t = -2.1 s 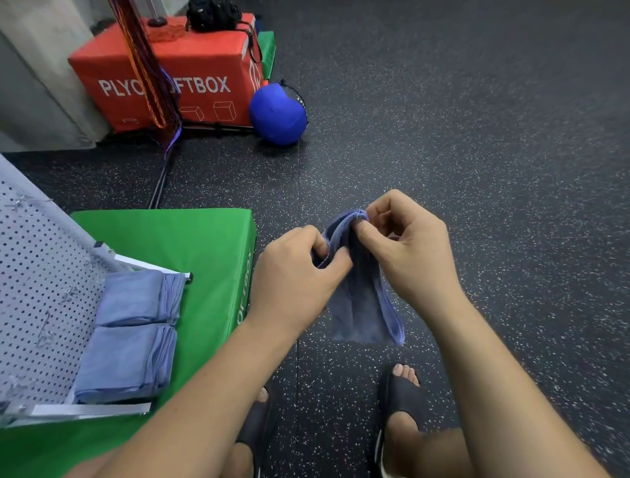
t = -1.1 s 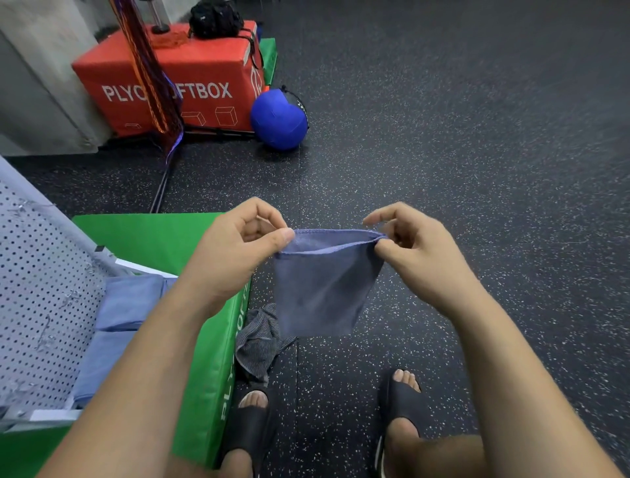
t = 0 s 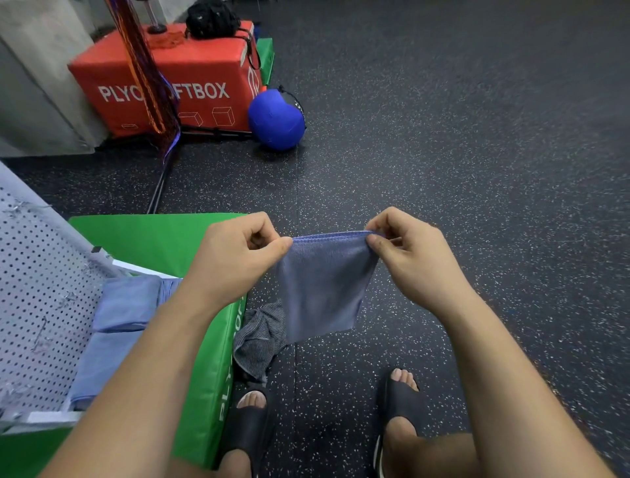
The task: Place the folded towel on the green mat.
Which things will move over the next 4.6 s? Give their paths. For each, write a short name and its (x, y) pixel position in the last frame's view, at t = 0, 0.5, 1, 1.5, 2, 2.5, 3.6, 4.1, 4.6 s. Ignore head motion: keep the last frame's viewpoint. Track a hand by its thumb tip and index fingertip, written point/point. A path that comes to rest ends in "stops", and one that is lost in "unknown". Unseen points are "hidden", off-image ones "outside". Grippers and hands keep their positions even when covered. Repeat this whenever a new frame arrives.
blue towel: (323, 284) (313, 295) (322, 319) (355, 271) (350, 245) (333, 258) (304, 277) (307, 276) (297, 260)
left hand: (289, 243)/(271, 255) (307, 262)/(305, 257) (326, 278)/(313, 251) (298, 298)/(295, 293) (243, 254)/(243, 251) (263, 216)/(257, 219) (320, 245)/(307, 231) (293, 243)/(305, 231) (248, 224)/(251, 209)
right hand: (372, 238)/(371, 239) (366, 274)/(354, 260) (320, 266)/(324, 266) (377, 219)/(381, 220) (430, 200)/(434, 204) (408, 215)/(414, 222) (343, 256)/(313, 242) (320, 287)/(330, 219) (333, 231)/(343, 234)

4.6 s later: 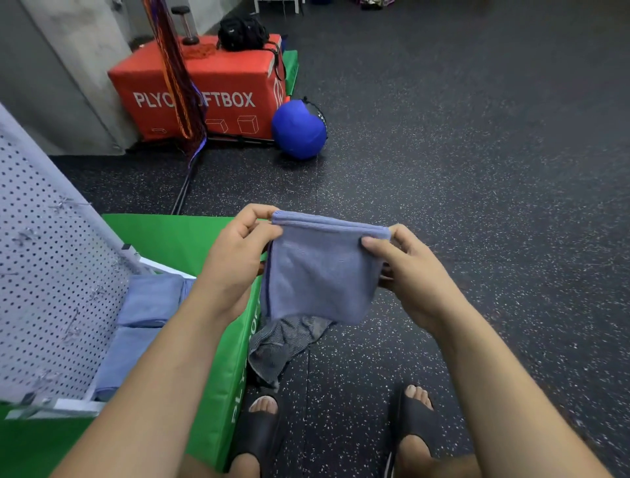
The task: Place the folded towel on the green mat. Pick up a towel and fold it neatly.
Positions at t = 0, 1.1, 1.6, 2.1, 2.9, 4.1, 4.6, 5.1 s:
blue towel: (322, 268) (161, 330) (158, 296) (137, 296) (150, 300) stops
dark grey ribbed towel: (281, 342) (281, 342) (281, 342) (281, 342) (286, 324) (300, 282) (325, 327) (312, 288)
left hand: (281, 231)/(285, 217) (127, 309)/(125, 304) (122, 275)/(127, 270) (173, 294)/(174, 283) (256, 348)/(266, 319) (322, 244)/(303, 214) (331, 238)/(334, 231) (255, 191)/(255, 188)
right hand: (362, 242)/(372, 245) (183, 325)/(190, 311) (175, 302)/(173, 293) (233, 313)/(232, 307) (285, 354)/(288, 345) (340, 216)/(345, 232) (328, 249)/(357, 260) (376, 274)/(407, 278)

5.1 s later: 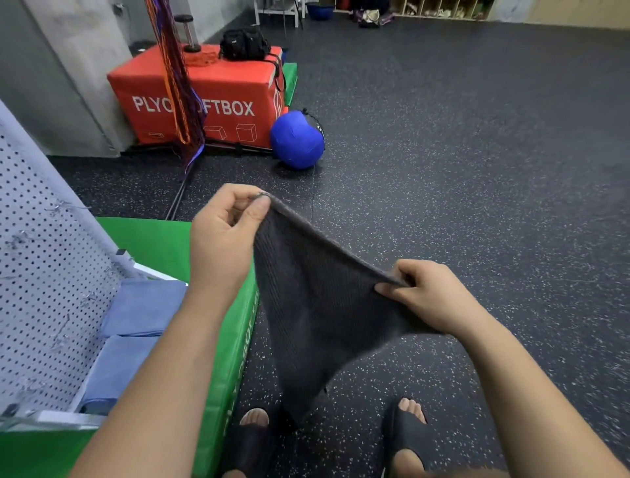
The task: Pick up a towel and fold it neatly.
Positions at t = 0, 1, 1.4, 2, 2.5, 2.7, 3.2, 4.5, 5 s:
dark grey ribbed towel: (320, 301) (341, 314) (351, 308) (355, 304) (370, 319) (372, 320) (348, 279) (396, 312) (406, 297)
left hand: (265, 202)/(265, 199) (282, 233)/(276, 235) (307, 233)/(300, 234) (336, 251)/(333, 243) (341, 242)/(345, 238) (345, 252)/(343, 236) (297, 226)/(301, 214) (349, 280)/(343, 267) (363, 282)/(357, 275)
right hand: (379, 288)/(410, 292) (390, 251)/(392, 237) (391, 247)/(388, 241) (352, 251)/(362, 251) (357, 238)/(368, 248) (353, 239)/(367, 248) (383, 240)/(403, 246) (374, 230)/(380, 229) (386, 224)/(393, 221)

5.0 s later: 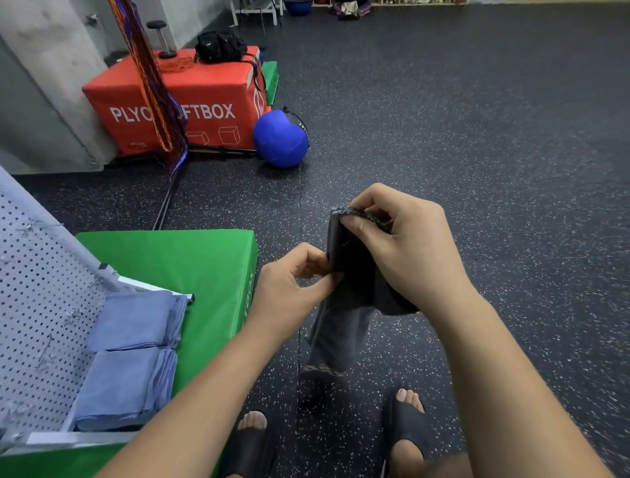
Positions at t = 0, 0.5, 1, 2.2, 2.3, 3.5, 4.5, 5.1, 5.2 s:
dark grey ribbed towel: (346, 294) (348, 294) (316, 288) (349, 274) (352, 275) (361, 273) (347, 268) (318, 348) (319, 343)
left hand: (337, 278)/(329, 272) (319, 294)/(312, 291) (305, 265)/(306, 260) (318, 309)/(315, 299) (315, 301)/(308, 284) (332, 287)/(331, 270) (290, 288)/(290, 278) (298, 297)/(300, 286) (298, 302)/(297, 292)
right hand: (348, 217)/(355, 214) (367, 209)/(375, 209) (340, 246)/(337, 200) (358, 217)/(367, 217) (364, 211)/(373, 212) (364, 205)/(372, 207) (385, 213)/(392, 208) (300, 311)/(301, 297) (305, 302)/(315, 300)

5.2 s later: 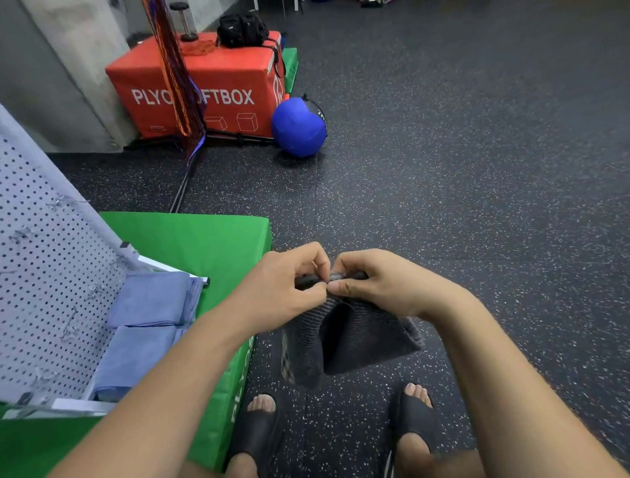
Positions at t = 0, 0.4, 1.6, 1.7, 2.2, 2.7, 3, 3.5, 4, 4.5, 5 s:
dark grey ribbed towel: (342, 330) (356, 294) (327, 317) (324, 314) (324, 310) (308, 312) (310, 309) (334, 304) (349, 272) (366, 276) (316, 290)
left hand: (322, 288)/(322, 278) (307, 286)/(299, 276) (284, 261)/(275, 263) (281, 258)/(270, 261) (310, 265)/(307, 259) (318, 263)/(313, 250) (327, 261)/(321, 237) (323, 274)/(318, 228) (289, 259)/(277, 254) (301, 277)/(288, 267) (307, 262)/(290, 229)
right hand: (329, 289)/(338, 287) (365, 250)/(375, 255) (379, 245)/(387, 244) (366, 251)/(374, 244) (324, 277)/(331, 249) (344, 275)/(322, 257) (331, 265)/(327, 257) (331, 254)/(342, 254) (372, 224)/(381, 230) (379, 221)/(388, 225) (375, 278)/(364, 257)

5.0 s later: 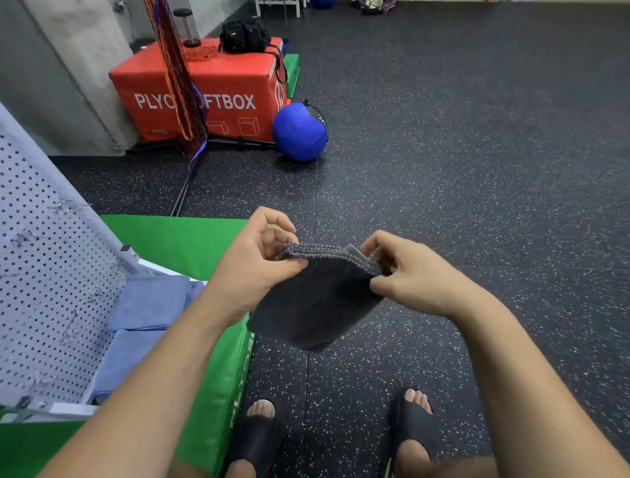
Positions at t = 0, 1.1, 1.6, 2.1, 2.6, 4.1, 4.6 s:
dark grey ribbed towel: (317, 296) (359, 258) (321, 280) (265, 296) (170, 319) (69, 444) (62, 444)
left hand: (307, 267)/(291, 234) (284, 284)/(282, 271) (275, 251)/(271, 247) (251, 233)/(259, 252) (153, 280)/(144, 265) (78, 415)/(65, 412) (53, 427)/(51, 426)
right hand: (375, 284)/(364, 263) (428, 211)/(433, 214) (369, 234)/(380, 236) (248, 276)/(278, 264) (181, 292)/(184, 275) (94, 401)/(63, 382) (41, 415)/(44, 404)

